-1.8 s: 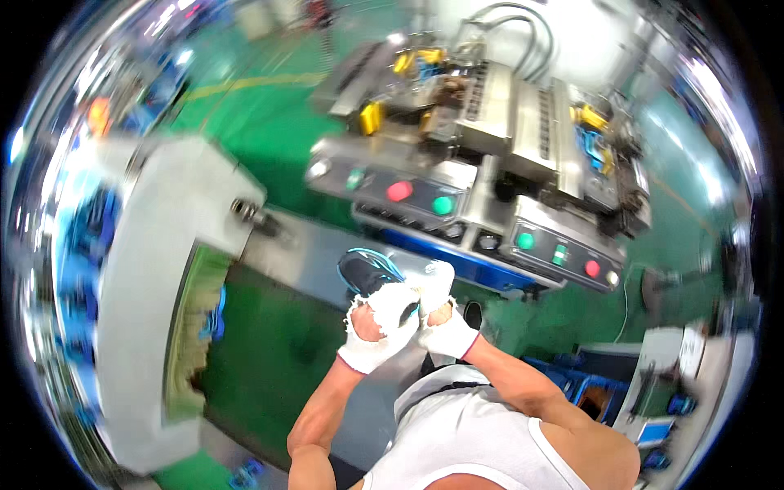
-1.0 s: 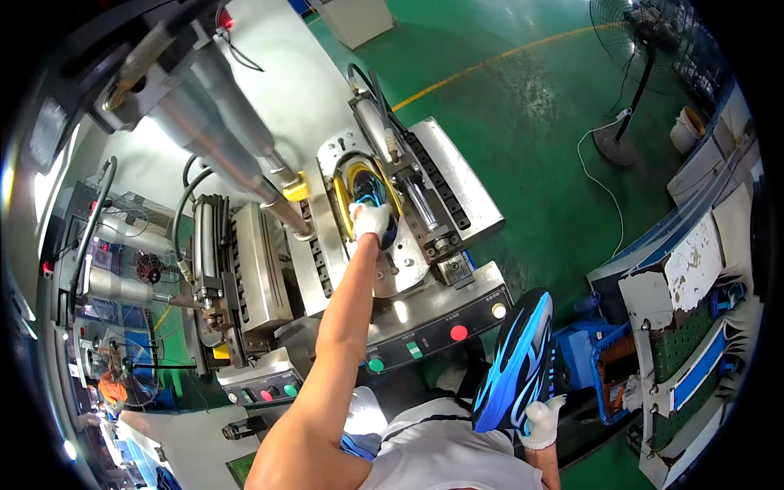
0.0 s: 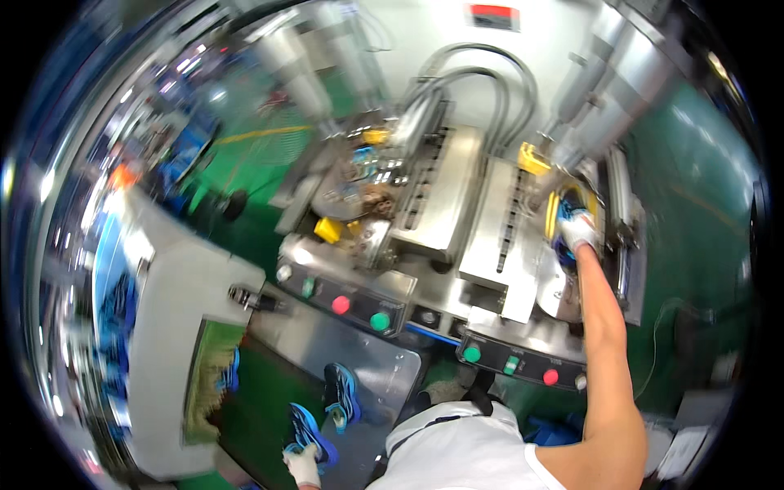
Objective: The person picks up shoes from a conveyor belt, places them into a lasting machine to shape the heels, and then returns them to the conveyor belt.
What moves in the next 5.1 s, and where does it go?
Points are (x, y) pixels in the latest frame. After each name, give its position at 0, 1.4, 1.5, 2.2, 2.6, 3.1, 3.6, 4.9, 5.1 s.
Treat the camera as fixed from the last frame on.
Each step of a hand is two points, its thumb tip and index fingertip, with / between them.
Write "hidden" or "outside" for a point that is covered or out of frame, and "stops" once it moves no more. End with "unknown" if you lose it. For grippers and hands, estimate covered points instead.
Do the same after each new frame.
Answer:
black and blue sneaker: (568, 225) (603, 220) stops
black and blue sneaker: (309, 439) (330, 400) (337, 396) outside outside hidden hidden hidden hidden
black and blue sneaker: (342, 394) (368, 394) (375, 398) hidden hidden hidden hidden hidden hidden
black and blue sneaker: (229, 371) (229, 371) (229, 371) (229, 371) (229, 371) (229, 371) (226, 362) (384, 370) (459, 338)
left hand: (314, 444)/(289, 447) (330, 417)/(313, 404) (334, 415)/(316, 400) outside/(628, 489) outside (332, 378)/(330, 369) (218, 352)/(214, 349) (348, 338)/(340, 309) (354, 305)/(345, 279)
right hand: (564, 220)/(574, 223) (374, 403)/(385, 406) (381, 408)/(391, 412) unknown

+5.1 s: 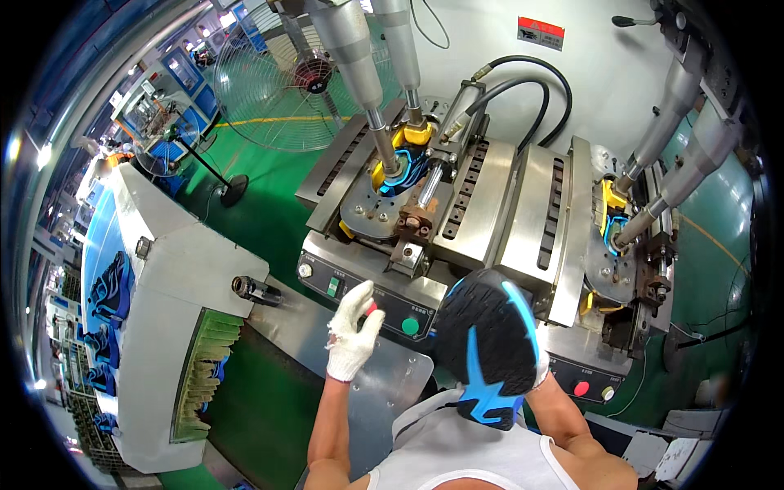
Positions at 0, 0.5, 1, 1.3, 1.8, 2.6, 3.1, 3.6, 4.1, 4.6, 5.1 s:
black and blue sneaker: (403, 169) (403, 169) (410, 172) (354, 192) (333, 385) (354, 416) (363, 417) stops
black and blue sneaker: (488, 347) (497, 304) (525, 325) (488, 277) (446, 180) (405, 187) (397, 161) stops
black and blue sneaker: hidden hidden hidden hidden hidden (203, 412) (203, 412) (216, 418) (233, 425) (303, 421) (594, 422)
left hand: (377, 314)/(367, 286) (387, 220)/(394, 202) (412, 169)/(402, 147) (358, 210)/(341, 183) (352, 396)/(335, 383) (366, 411)/(350, 403) (279, 412)/(274, 408) (208, 392)/(202, 391) (244, 428)/(239, 425) (342, 438)/(340, 428) (577, 304)/(576, 271)
right hand: (513, 328)/(483, 319) (537, 333)/(478, 297) (534, 354)/(532, 342) (493, 301)/(493, 283) (437, 167)/(440, 162) (380, 227)/(386, 192) (432, 344)/(436, 306) (525, 413)/(539, 385) (430, 418)/(443, 395) (338, 437)/(336, 412) (571, 440)/(569, 437)

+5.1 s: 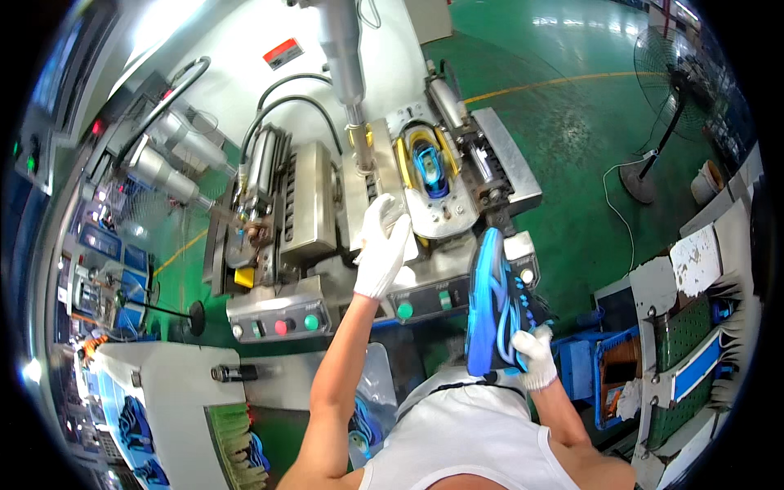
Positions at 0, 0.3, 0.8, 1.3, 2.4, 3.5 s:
black and blue sneaker: (429, 168) (428, 160) (401, 206) (353, 396) (348, 414) (420, 385)
black and blue sneaker: (363, 431) (363, 431) (363, 431) (363, 431) (363, 431) (462, 398)
black and blue sneaker: (500, 304) (551, 309) (476, 199) (441, 152) (408, 166) (408, 166)
left hand: (408, 218)/(390, 195) (434, 171)/(408, 162) (380, 233)/(370, 219) (357, 413)/(341, 414) (371, 417)/(347, 423) (424, 417)/(402, 390)
right hand: (514, 335)/(513, 333) (540, 373)/(549, 361) (490, 234)/(495, 224) (431, 161)/(449, 158) (417, 316)/(397, 286) (461, 411)/(467, 402)

